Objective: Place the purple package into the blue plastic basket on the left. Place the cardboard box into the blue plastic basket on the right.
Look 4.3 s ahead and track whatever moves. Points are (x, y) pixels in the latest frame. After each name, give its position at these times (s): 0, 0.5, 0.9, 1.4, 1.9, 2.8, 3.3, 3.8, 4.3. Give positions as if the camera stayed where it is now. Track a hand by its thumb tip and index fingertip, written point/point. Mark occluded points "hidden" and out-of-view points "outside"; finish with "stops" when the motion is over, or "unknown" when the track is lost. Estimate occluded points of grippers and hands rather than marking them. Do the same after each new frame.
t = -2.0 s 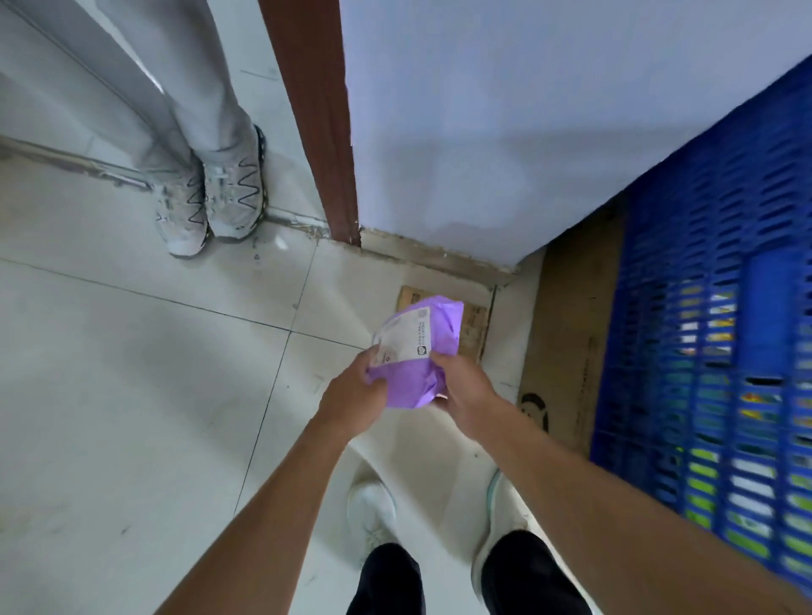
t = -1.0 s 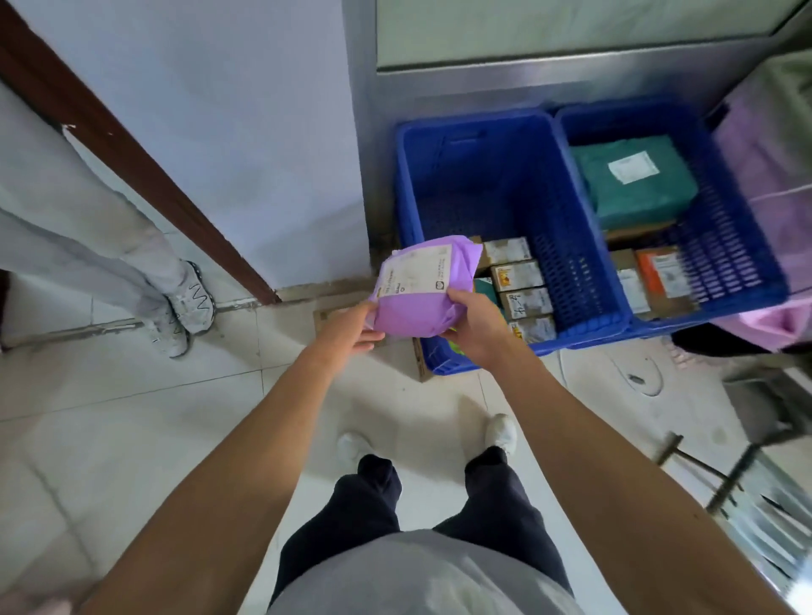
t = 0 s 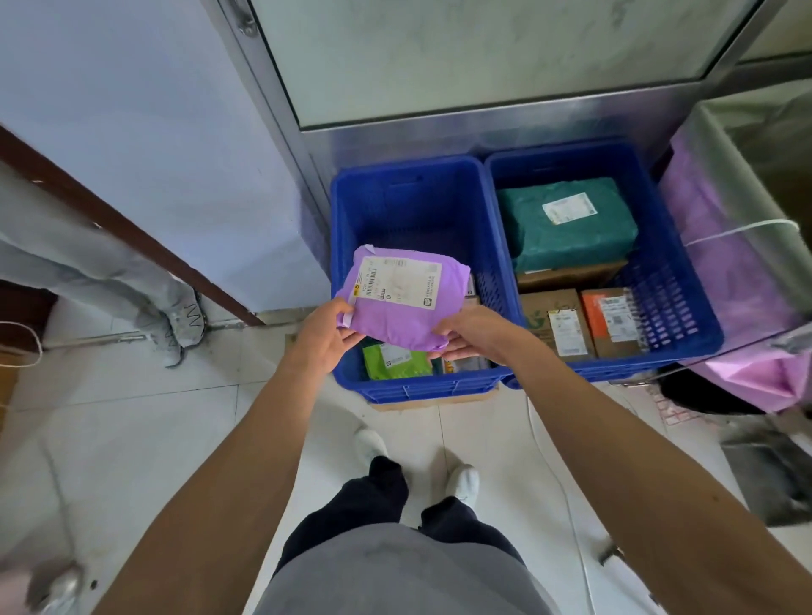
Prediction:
purple plastic mailer package: (403, 297) (404, 274) (403, 279) (398, 297) (398, 307) stops
left hand: (356, 316)/(362, 298) (362, 294)/(373, 278) (372, 282)/(381, 279) (372, 302)/(376, 301) (376, 312)/(367, 304) (380, 323)/(380, 313) (345, 315)/(342, 306) (262, 336)/(263, 330) (202, 335)/(209, 330)
right hand: (437, 340)/(434, 328) (455, 296)/(442, 296) (453, 295)/(444, 298) (429, 306)/(424, 304) (408, 316)/(411, 309) (402, 324)/(404, 324) (375, 314)/(377, 319) (316, 319)/(319, 331) (260, 323)/(266, 331)

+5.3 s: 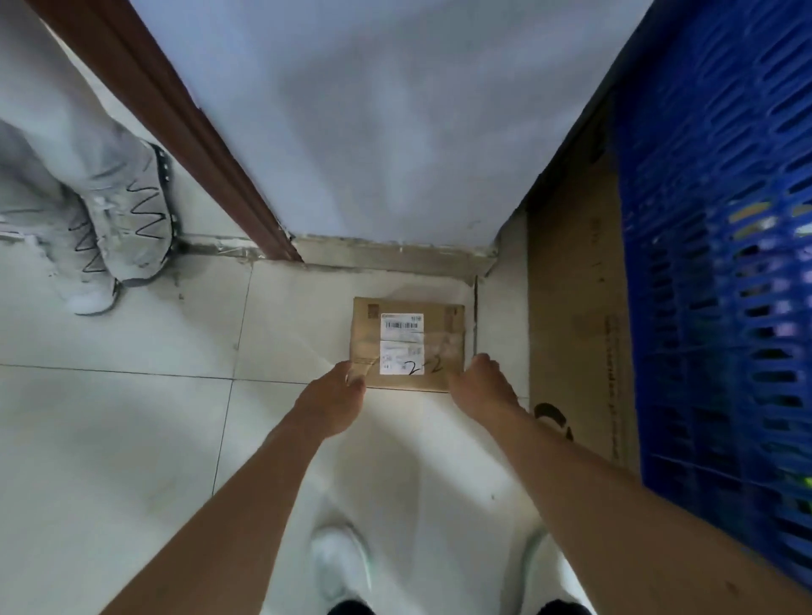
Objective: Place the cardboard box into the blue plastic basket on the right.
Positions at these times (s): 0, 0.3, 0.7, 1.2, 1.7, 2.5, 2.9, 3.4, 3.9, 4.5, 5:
cardboard box marked 2-2: (407, 344) (408, 345) (420, 341) (466, 316) hidden hidden hidden hidden hidden hidden outside
left hand: (359, 374)/(354, 371) (373, 363)/(357, 356) (374, 371)/(373, 354) (374, 377)/(377, 344) unknown
right hand: (449, 361)/(471, 362) (442, 347)/(464, 351) (458, 344)/(476, 349) (544, 333)/(553, 349) unknown

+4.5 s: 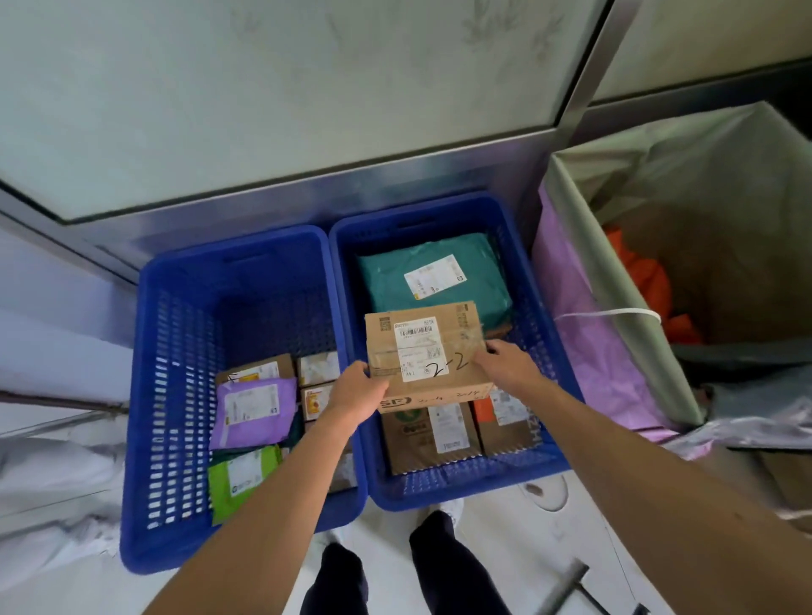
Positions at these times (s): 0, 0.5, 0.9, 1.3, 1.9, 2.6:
cardboard box marked 2-2: (426, 353) (434, 389) (430, 389) (431, 392) (429, 401) (432, 428)
left hand: (385, 379)/(382, 379) (400, 412)/(397, 420) (413, 409)/(394, 408) (414, 410)/(407, 411) (408, 423)/(404, 421) (416, 451)/(423, 450)
right hand: (471, 346)/(474, 354) (474, 385)/(475, 385) (461, 385)/(467, 389) (461, 393)/(471, 392) (458, 405)/(466, 403) (460, 436)/(468, 439)

